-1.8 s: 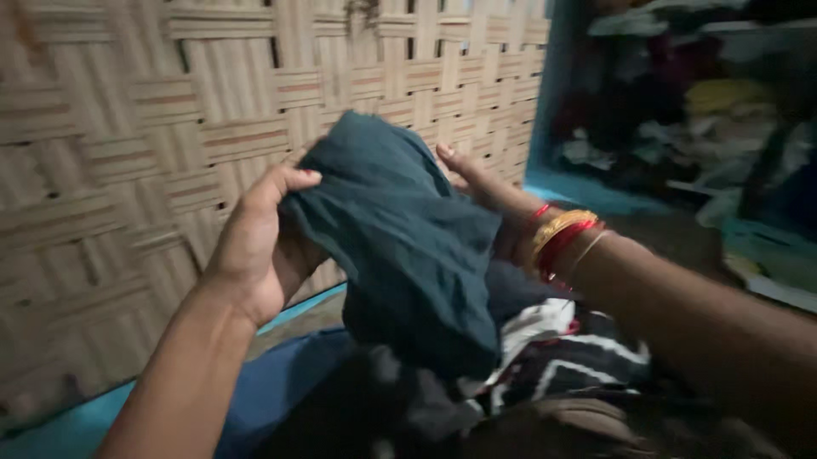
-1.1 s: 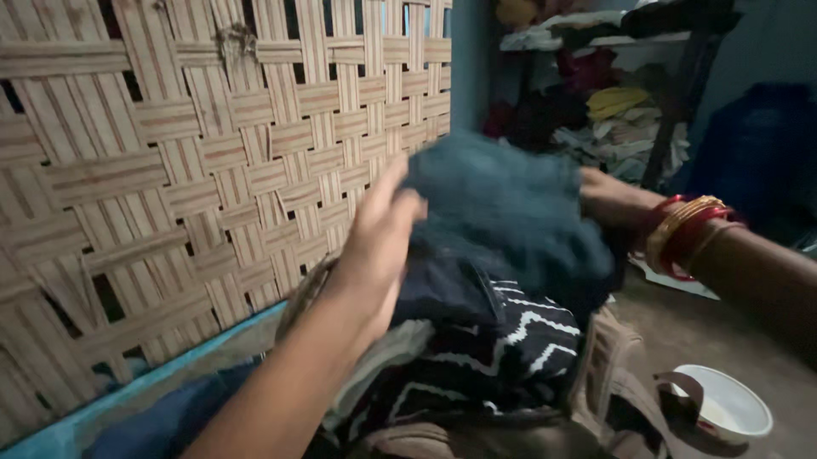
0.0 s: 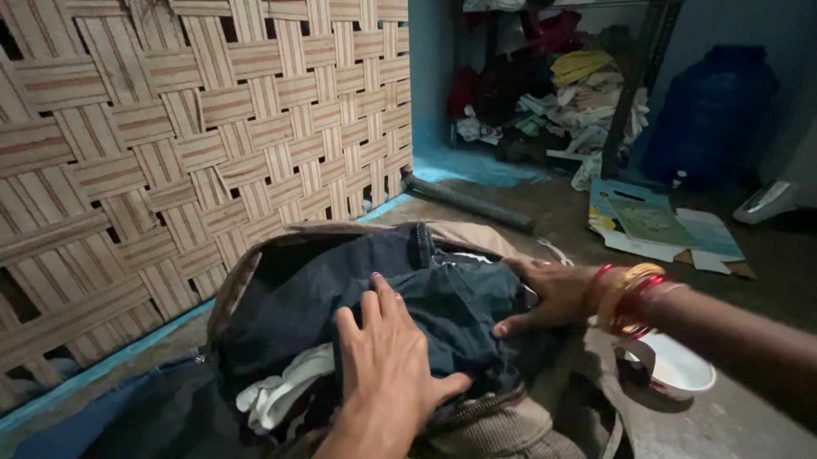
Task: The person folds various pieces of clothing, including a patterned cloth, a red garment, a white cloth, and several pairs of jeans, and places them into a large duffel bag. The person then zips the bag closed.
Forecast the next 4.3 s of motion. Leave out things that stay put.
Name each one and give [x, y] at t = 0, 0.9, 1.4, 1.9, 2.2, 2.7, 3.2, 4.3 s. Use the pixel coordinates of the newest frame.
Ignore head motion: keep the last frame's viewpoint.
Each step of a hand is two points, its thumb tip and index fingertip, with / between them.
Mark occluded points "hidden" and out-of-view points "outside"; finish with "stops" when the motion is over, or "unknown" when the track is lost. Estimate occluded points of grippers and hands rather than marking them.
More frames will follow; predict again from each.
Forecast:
dark teal folded garment: [449, 325] [433, 337] [411, 353] [432, 333] stops
folded blue jeans: [77, 421] [77, 421] [77, 421] [77, 421] [77, 421] [77, 421] [100, 451] outside
left hand: [465, 383]/[384, 294] [421, 339]/[371, 267] [406, 417]/[370, 295] [365, 390]/[350, 279] [219, 361]/[216, 268] [55, 406]/[42, 349] outside outside
right hand: [503, 331]/[506, 264] [499, 238]/[502, 233] [394, 363]/[389, 298] [375, 332]/[371, 276] [215, 333]/[222, 281] [69, 387]/[62, 339] [81, 453]/[88, 401] [153, 212]/[132, 270]

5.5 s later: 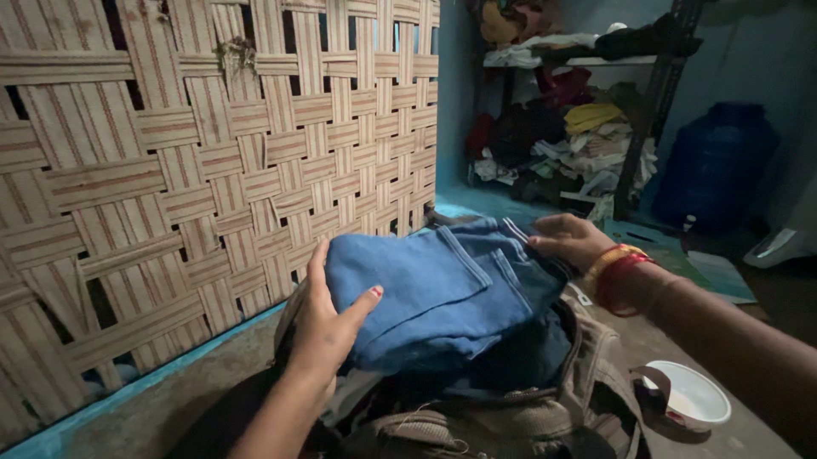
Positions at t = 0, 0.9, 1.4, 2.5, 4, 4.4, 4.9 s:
folded blue jeans: [434, 293] [432, 315] [429, 337] [424, 325] [411, 309] [423, 321] [418, 327]
left hand: [378, 293]/[322, 242] [449, 299]/[412, 263] [441, 308]/[411, 270] [433, 340]/[415, 298] [409, 372]/[392, 291] [421, 397]/[396, 314] [430, 306]/[414, 279]
right hand: [534, 244]/[537, 227] [489, 248]/[495, 250] [448, 294]/[472, 300] [433, 335]/[441, 293] [425, 392]/[414, 302] [440, 420]/[421, 323] [434, 321]/[434, 287]

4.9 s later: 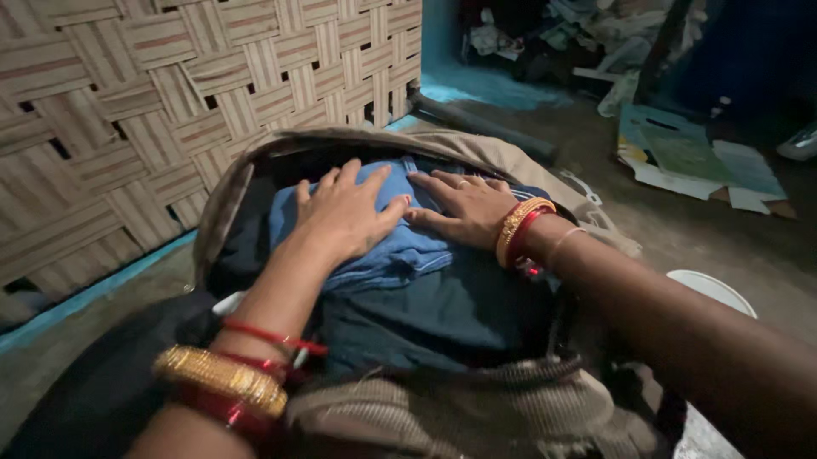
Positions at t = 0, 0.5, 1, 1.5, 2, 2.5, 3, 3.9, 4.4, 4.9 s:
folded blue jeans: [389, 229] [391, 243] [368, 222] stops
large brown duffel bag: [428, 331] [428, 331] [428, 331] [428, 331] [428, 331] [394, 339] [417, 307] [417, 307] [429, 310] [431, 299]
left hand: [405, 200]/[384, 162] [408, 211]/[382, 172] [348, 217]/[333, 174] [56, 349]/[38, 318] [34, 349]/[33, 342] outside outside [446, 269]/[413, 206] [450, 283]/[406, 211] [233, 273]/[236, 231]
right hand: [411, 221]/[413, 173] [419, 227]/[418, 185] [382, 210]/[383, 172] outside/[12, 377] outside outside [288, 156]/[308, 137] [423, 167]/[423, 128] [450, 244]/[422, 214] [289, 279]/[278, 239]

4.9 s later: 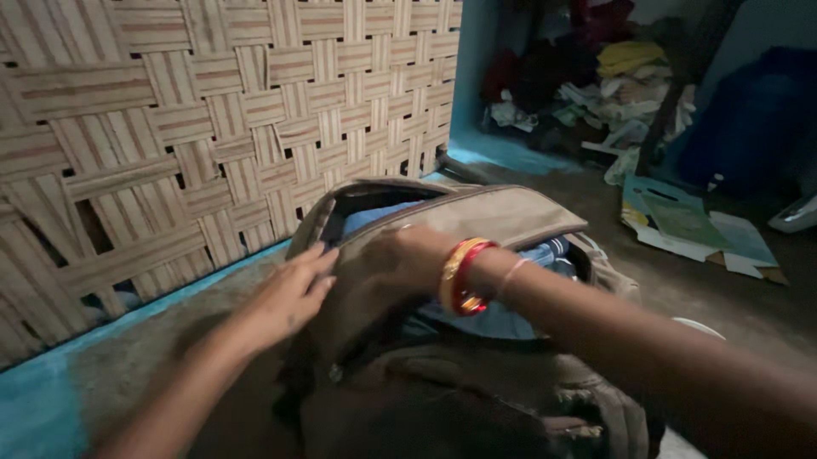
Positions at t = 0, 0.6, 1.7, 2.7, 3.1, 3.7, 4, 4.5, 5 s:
large brown duffel bag: [466, 325] [472, 328] [465, 330] [464, 331] [459, 330] [451, 327] [443, 324] [438, 329] [433, 328]
left hand: [331, 280]/[333, 249] [281, 295]/[283, 279] [257, 320]/[271, 296] [272, 314]/[265, 302] [283, 298]/[276, 291] [283, 299]/[272, 283] [278, 299]/[266, 286] [388, 186]/[381, 172] [414, 195]/[410, 191]
right hand: [377, 286]/[367, 257] [286, 273]/[282, 255] [285, 310]/[273, 293] [288, 277]/[292, 274] [299, 241]/[305, 230] [404, 153]/[416, 151] [423, 159]/[439, 153] [438, 164]/[458, 158] [447, 167]/[457, 165]

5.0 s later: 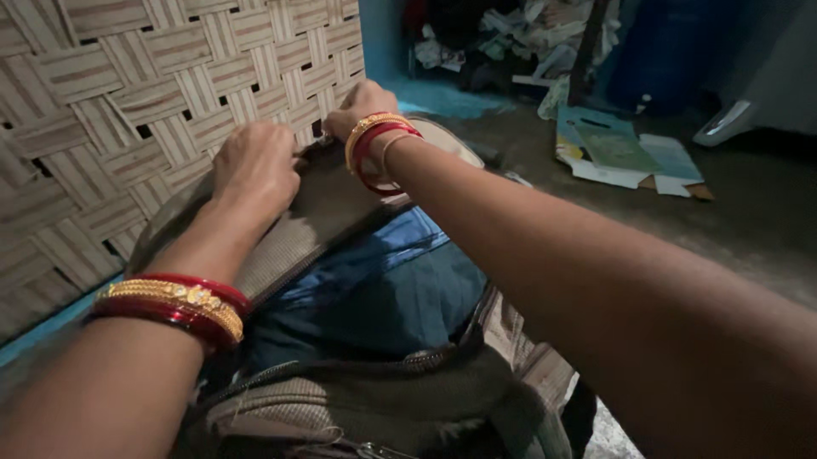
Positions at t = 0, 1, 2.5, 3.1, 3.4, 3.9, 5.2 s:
large brown duffel bag: [364, 312] [373, 310] [377, 297] [384, 287] [366, 281] [374, 257] [383, 252]
left hand: [289, 168]/[284, 163] [274, 146]/[275, 135] [432, 174]/[429, 153] [462, 171]/[442, 158] [452, 155]/[437, 153] [495, 148]/[480, 149] [505, 140]/[498, 136]
right hand: [332, 124]/[347, 119] [307, 105]/[333, 91] [515, 184]/[503, 179] [524, 200]/[505, 186] [524, 184]/[514, 175] [533, 173]/[506, 155] [565, 148]/[559, 148]

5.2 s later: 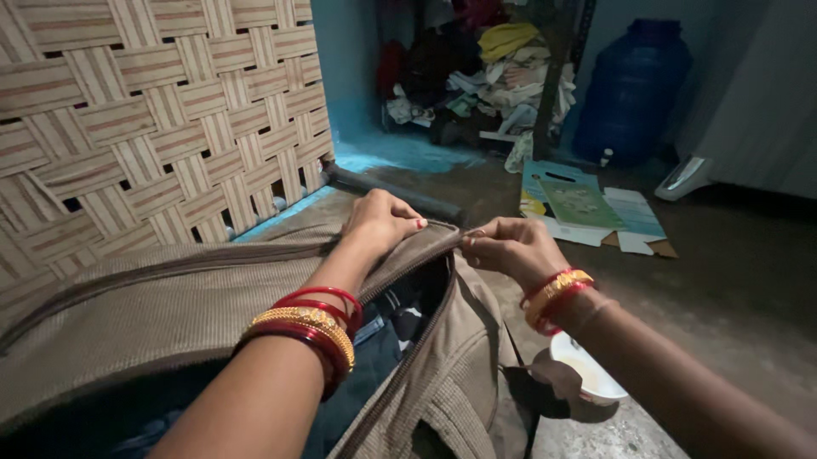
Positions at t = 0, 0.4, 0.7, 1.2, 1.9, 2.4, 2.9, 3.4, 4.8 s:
large brown duffel bag: [281, 351] [282, 352] [274, 355] [263, 362] [279, 381] [299, 372] [305, 371] [325, 369] [332, 316]
left hand: [422, 223]/[417, 218] [428, 225]/[427, 217] [471, 252]/[475, 233] [460, 263]/[458, 251] [462, 241]/[473, 238] [440, 262]/[451, 251] [443, 297]/[455, 292] [459, 273]/[470, 268] [438, 267]/[447, 248]
right hand: [468, 239]/[466, 237] [477, 240]/[482, 243] [488, 230]/[487, 232] [492, 241]/[486, 254] [463, 236]/[457, 243] [453, 261]/[442, 260] [442, 310]/[435, 277] [462, 293]/[455, 273] [474, 260]/[471, 260]

